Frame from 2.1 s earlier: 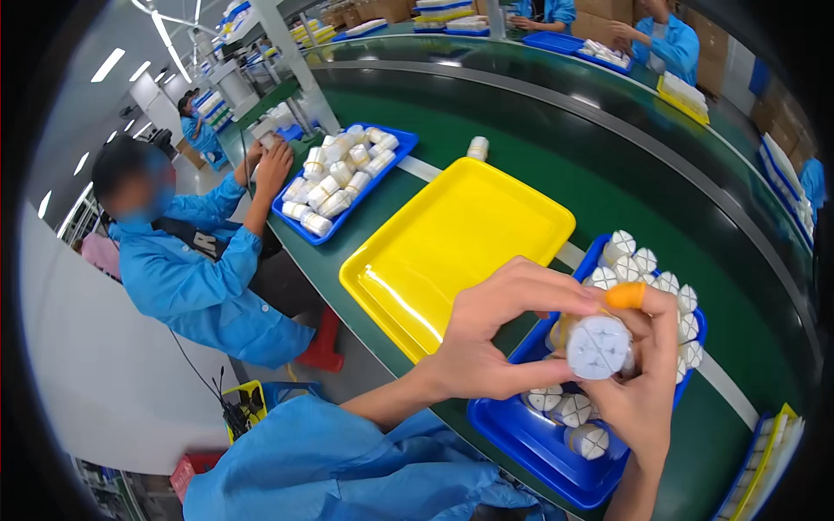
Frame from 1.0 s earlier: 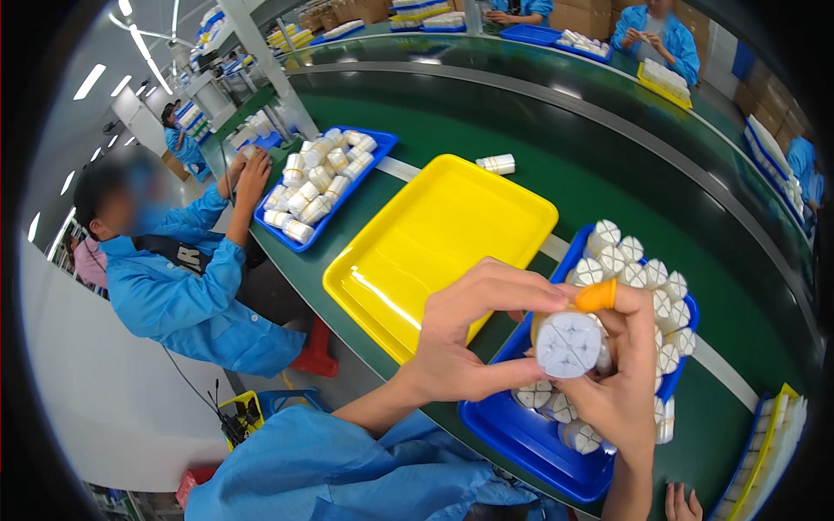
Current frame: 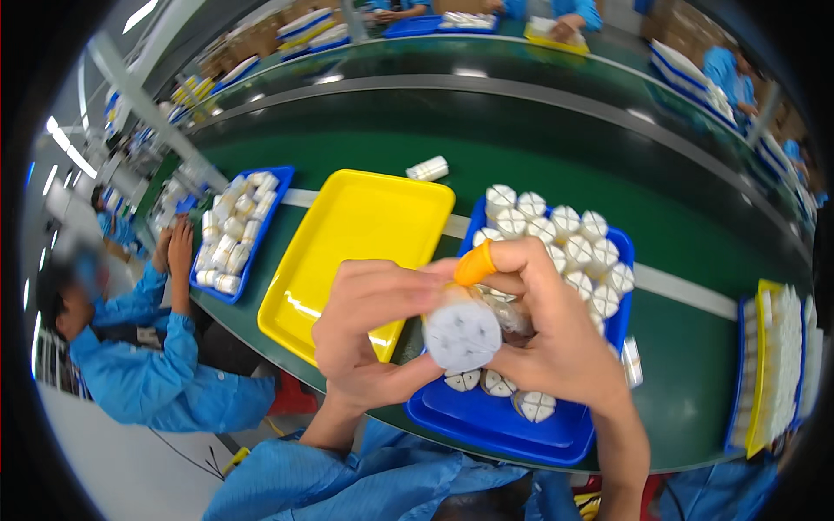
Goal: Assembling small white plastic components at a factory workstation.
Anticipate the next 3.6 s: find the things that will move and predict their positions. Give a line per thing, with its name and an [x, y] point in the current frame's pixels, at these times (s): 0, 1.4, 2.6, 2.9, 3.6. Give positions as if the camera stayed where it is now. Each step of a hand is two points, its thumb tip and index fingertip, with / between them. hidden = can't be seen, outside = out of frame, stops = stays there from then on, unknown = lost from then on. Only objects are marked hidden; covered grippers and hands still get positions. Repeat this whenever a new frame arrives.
white banded component bundle: [461, 333] [641, 358] hidden hidden hidden
white banded component bundle: [427, 169] [427, 169] [530, 161] [483, 150] [417, 135]
small clear glue bottle: [509, 317] [649, 386] hidden hidden hidden
left hand: [460, 345]/[430, 297] [393, 264]/[389, 251] [535, 173]/[533, 160] [494, 161]/[485, 134] [453, 137]/[425, 126]
right hand: [458, 339]/[481, 263] [630, 381]/[649, 367] [695, 276]/[692, 273] [682, 249]/[688, 242] [665, 261]/[673, 262]

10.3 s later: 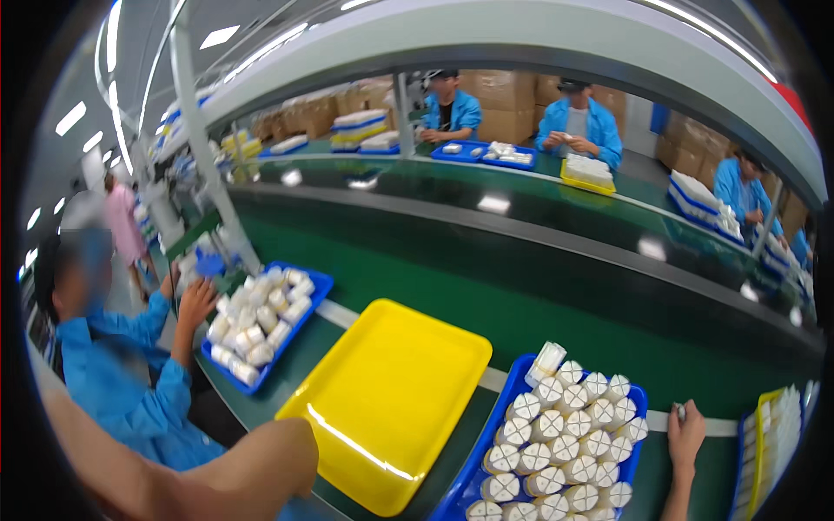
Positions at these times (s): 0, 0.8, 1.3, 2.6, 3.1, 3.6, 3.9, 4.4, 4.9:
yellow plastic tray: [387, 401] [387, 401] [387, 401] [387, 401] [387, 401] [387, 401] [387, 401] [372, 424] [315, 400]
blue tray of loosely piled bundles: [265, 324] [265, 324] [265, 324] [267, 325] [270, 340] [272, 342] [273, 345] [280, 349] [280, 349]
left hand: [205, 425]/[182, 378] [102, 155]/[103, 99] [97, 403]/[88, 374] [241, 379]/[243, 379] [247, 390]/[253, 384] [252, 389]/[254, 389] [256, 398]/[255, 387] [319, 448]/[290, 428] [239, 424]/[248, 405]

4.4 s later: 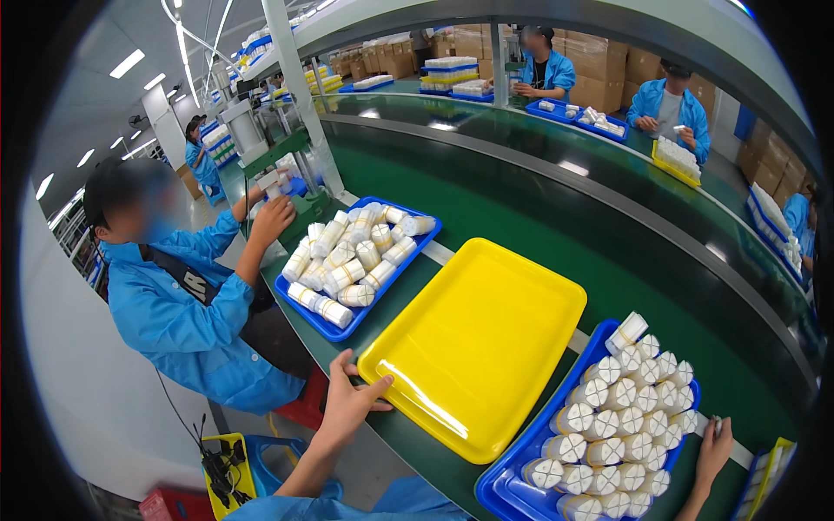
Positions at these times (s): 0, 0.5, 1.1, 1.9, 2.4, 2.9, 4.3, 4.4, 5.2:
yellow plastic tray: [474, 346] [423, 311] [397, 308] [314, 241] [322, 233] [295, 206] [340, 241] stops
left hand: [385, 374]/[355, 351] [306, 341]/[319, 322] [285, 339]/[300, 322] [232, 307]/[240, 304] [243, 302]/[252, 299] [227, 292]/[241, 282] [369, 394]/[378, 389] [374, 374]/[385, 365] [517, 316]/[555, 292]

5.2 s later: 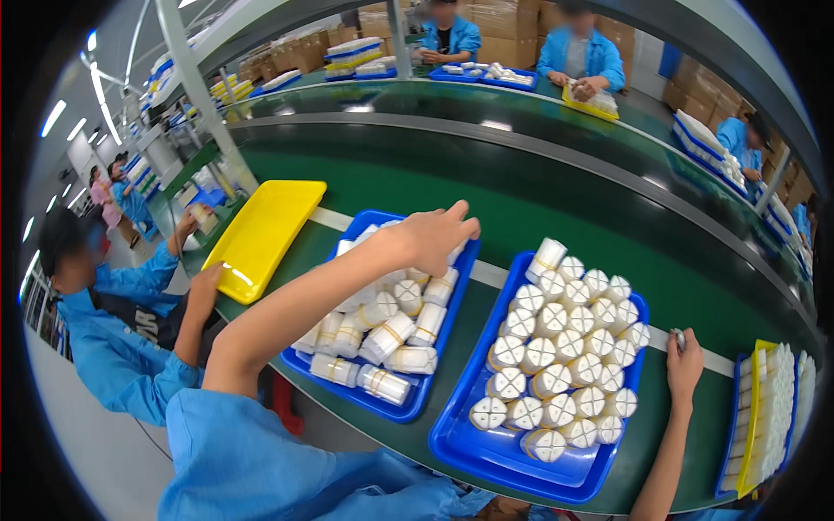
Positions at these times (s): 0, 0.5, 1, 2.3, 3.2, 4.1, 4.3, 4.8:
white banded component bundle: hidden [300, 239] [292, 290] [475, 365] [429, 350] [462, 345] [488, 338] [513, 331]
small clear glue bottle: [680, 340] hidden hidden [541, 367] [621, 383] [520, 368] [537, 358] [560, 339]
left hand: [433, 268]/[466, 238] [358, 262]/[291, 199] [241, 276]/[275, 235] [486, 365]/[506, 337] [385, 334]/[467, 293] [391, 301]/[461, 284] [443, 312]/[482, 287] [487, 359]/[481, 307]
right hand: [676, 334]/[681, 343] [751, 367]/[747, 356] [477, 491]/[485, 485] [498, 385]/[490, 312] [576, 343]/[592, 295] [455, 387]/[483, 339] [460, 391]/[491, 347] [490, 350]/[527, 302]

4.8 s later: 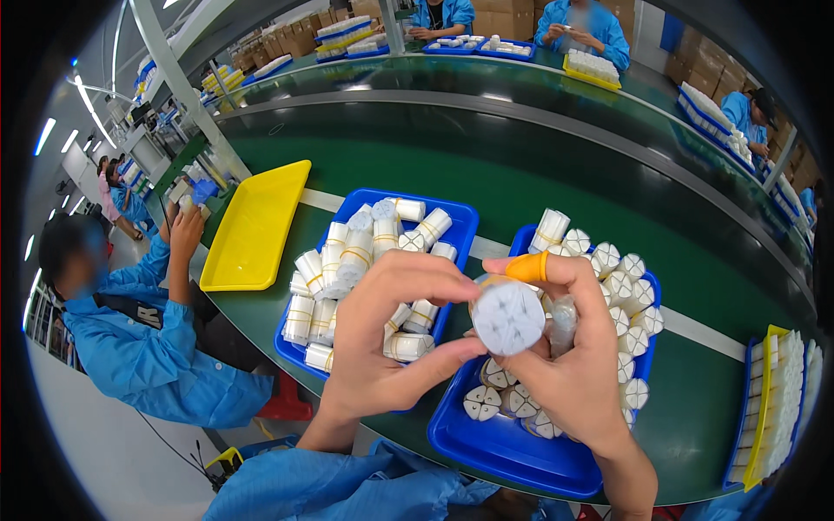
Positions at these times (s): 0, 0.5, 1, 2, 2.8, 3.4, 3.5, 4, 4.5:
white banded component bundle: [507, 315] [500, 446] [466, 397] [476, 436] stops
white banded component bundle: [431, 227] [431, 227] [418, 225] [377, 312] [417, 321] [514, 367] [515, 364] [525, 482] [500, 454]
white banded component bundle: hidden hidden hidden [402, 246] [402, 246] [402, 246] [402, 246] [397, 238] [426, 241]
small clear glue bottle: [562, 324] [571, 466] [488, 424] [528, 448] [557, 424] [568, 366] [570, 361] hidden hidden
left hand: [477, 348]/[466, 289] [399, 270]/[396, 230] [419, 243]/[417, 223] [351, 280]/[399, 258] [349, 289]/[445, 273] [400, 231]/[415, 173] [398, 250]/[433, 204] [383, 252]/[403, 224] [403, 259]/[415, 221]
right hand: [481, 337]/[523, 281] [512, 488]/[534, 433] [508, 457]/[479, 435] [490, 456]/[501, 432] [494, 446]/[504, 417] [487, 393]/[520, 314] [492, 385]/[523, 309] [536, 508]/[527, 468] [526, 462]/[529, 454]

